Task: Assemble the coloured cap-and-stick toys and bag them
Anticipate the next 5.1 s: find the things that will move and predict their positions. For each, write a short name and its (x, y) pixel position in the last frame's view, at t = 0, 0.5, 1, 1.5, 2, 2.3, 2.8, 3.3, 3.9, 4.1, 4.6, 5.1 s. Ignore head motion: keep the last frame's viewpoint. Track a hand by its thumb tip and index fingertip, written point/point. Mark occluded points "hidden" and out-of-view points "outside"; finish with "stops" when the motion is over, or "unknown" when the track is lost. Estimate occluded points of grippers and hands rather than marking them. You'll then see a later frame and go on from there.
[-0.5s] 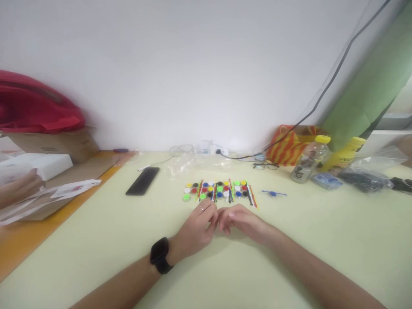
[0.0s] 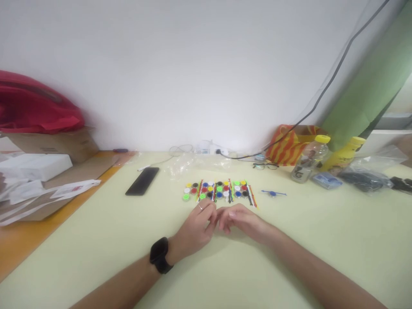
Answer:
red round cap: (194, 191) (194, 191) (194, 191) (194, 191) (193, 191) (193, 191) (194, 191) (204, 194) (213, 208) (214, 210) (208, 212) (208, 209)
thin red stick: hidden hidden hidden hidden hidden hidden hidden (227, 179) (228, 193) (229, 195) (228, 201) (226, 198)
left hand: (214, 216)/(211, 226) (214, 217)/(211, 226) (215, 217)/(212, 227) (215, 219)/(212, 227) (194, 190)/(195, 188) (192, 192)/(194, 192) (192, 193)/(193, 194) (205, 198)/(204, 196) (217, 212)/(218, 208) (217, 214)/(218, 211) (208, 217)/(214, 217) (215, 208)/(216, 213)
right hand: (228, 215)/(222, 232) (228, 215)/(222, 232) (228, 215)/(222, 233) (228, 215)/(222, 233) (211, 193)/(210, 196) (203, 184)/(202, 187) (203, 187)/(200, 185) (227, 176)/(226, 182) (230, 199)/(232, 204) (228, 202)/(232, 208) (225, 205)/(228, 209) (227, 201)/(230, 207)

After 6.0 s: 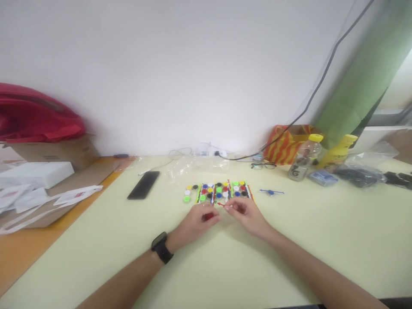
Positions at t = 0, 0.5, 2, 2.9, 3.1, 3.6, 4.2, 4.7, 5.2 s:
red round cap: (209, 216) (211, 214) (213, 213) (217, 212) (216, 213) (216, 215) (218, 210) stops
thin red stick: (222, 204) (222, 206) (222, 205) (223, 210) (223, 212) (220, 215) (220, 215) (219, 213) (221, 210)
left hand: (220, 216)/(217, 223) (219, 217)/(222, 217) (220, 217)/(223, 215) (221, 216)/(226, 212) (218, 217)/(225, 213) (214, 219)/(219, 218) (219, 215)/(217, 211) (217, 210)/(215, 206) (219, 212)/(217, 208)
right hand: (225, 206)/(226, 211) (225, 207)/(228, 214) (226, 207)/(226, 212) (224, 218)/(223, 213) (226, 217)/(223, 212) (226, 217)/(226, 222) (229, 207)/(225, 193) (231, 205)/(239, 219) (225, 210)/(224, 209)

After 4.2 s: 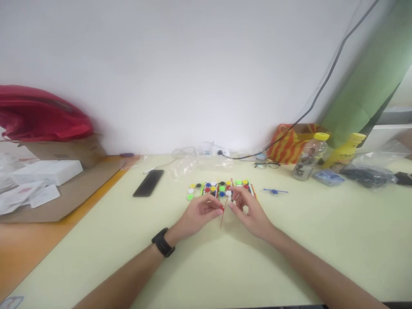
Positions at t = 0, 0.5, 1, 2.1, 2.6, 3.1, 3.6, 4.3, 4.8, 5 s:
thin red stick: (223, 212) (222, 211) (224, 207) (225, 209) (222, 204) (225, 210) (225, 213) (224, 209) (227, 216) (228, 216)
right hand: (232, 204)/(228, 191) (234, 203)/(242, 216) (228, 208)/(227, 206) (228, 205)/(229, 209) (235, 198)/(250, 214) (224, 210)/(231, 220) (236, 200)/(233, 182) (228, 208)/(233, 215) (226, 211)/(229, 218) (225, 213)/(230, 219)

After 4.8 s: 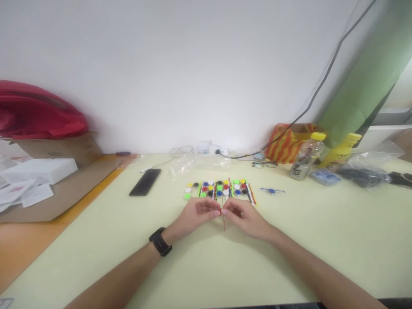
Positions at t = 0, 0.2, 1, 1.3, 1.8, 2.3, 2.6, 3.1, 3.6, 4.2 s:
red round cap: (220, 211) (221, 212) (276, 197) (275, 198) (272, 201) stops
thin red stick: (223, 215) (224, 215) (279, 204) stops
green round cap: (187, 197) (187, 197) (187, 197) (187, 197) (187, 197) (187, 197) (187, 197) (187, 196) (203, 211) (219, 222)
left hand: (220, 214)/(221, 210) (221, 217)/(221, 211) (221, 213)/(220, 215) (222, 213)/(221, 217) (212, 199)/(211, 200) (209, 195)/(208, 196) (189, 180)/(187, 181) (192, 193)/(187, 192) (206, 213)/(204, 211) (196, 193)/(196, 195)
right hand: (222, 211)/(226, 217) (222, 213)/(227, 219) (274, 198)/(276, 200) (247, 192)/(246, 178) (247, 209)/(251, 202) (249, 212)/(256, 204) (249, 210)/(257, 204) stops

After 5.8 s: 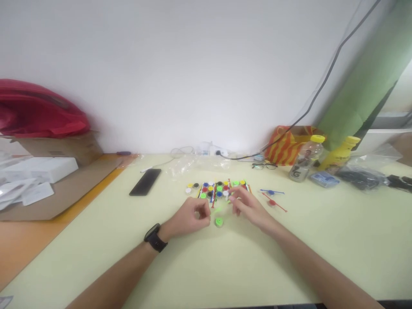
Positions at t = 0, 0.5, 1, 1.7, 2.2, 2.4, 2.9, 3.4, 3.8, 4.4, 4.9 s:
green round cap: (219, 221) (219, 222) (221, 216) (223, 217) (222, 216) (222, 216) (222, 216) (222, 216) (223, 200) (220, 203) (217, 204)
thin green stick: (216, 211) (213, 219) (215, 215) (223, 213) (224, 217) (224, 218) (225, 222) (224, 214) (220, 199) (221, 210) (217, 209)
left hand: (207, 220)/(207, 221) (214, 226)/(217, 222) (222, 221)/(225, 215) (222, 229)/(223, 223) (216, 212)/(218, 200) (214, 209)/(217, 200) (218, 219)/(223, 214) (219, 223)/(226, 216) (212, 204)/(214, 189) (217, 206)/(217, 201) (215, 204)/(217, 201)
right hand: (228, 200)/(229, 198) (227, 223)/(225, 221) (228, 218)/(227, 218) (231, 216)/(228, 219) (228, 209)/(226, 203) (233, 199)/(228, 203) (228, 215)/(225, 213) (230, 213)/(225, 211) (228, 206)/(228, 209) (220, 211)/(222, 215) (232, 211)/(227, 194)

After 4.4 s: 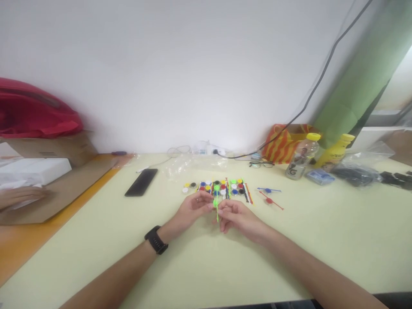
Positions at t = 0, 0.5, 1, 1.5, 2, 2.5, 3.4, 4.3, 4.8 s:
green round cap: (217, 203) (214, 204) (214, 202) (217, 209) (215, 207) (216, 207) (217, 208) (271, 203) (274, 194)
thin green stick: (218, 209) (214, 209) (215, 207) (219, 216) (215, 213) (217, 211) (220, 207) (275, 208) (273, 194)
left hand: (214, 205)/(214, 200) (212, 203)/(214, 200) (211, 203)/(213, 200) (216, 211)/(218, 209) (213, 206)/(214, 203) (215, 208)/(216, 205) (218, 212)/(221, 209) (218, 211)/(218, 214) (212, 207)/(212, 211)
right hand: (216, 210)/(219, 214) (229, 210)/(223, 193) (229, 201)/(228, 199) (222, 213)/(224, 214) (227, 210)/(225, 195) (222, 213)/(224, 211) (223, 212)/(221, 216) (268, 207)/(259, 187) (268, 196)/(263, 187)

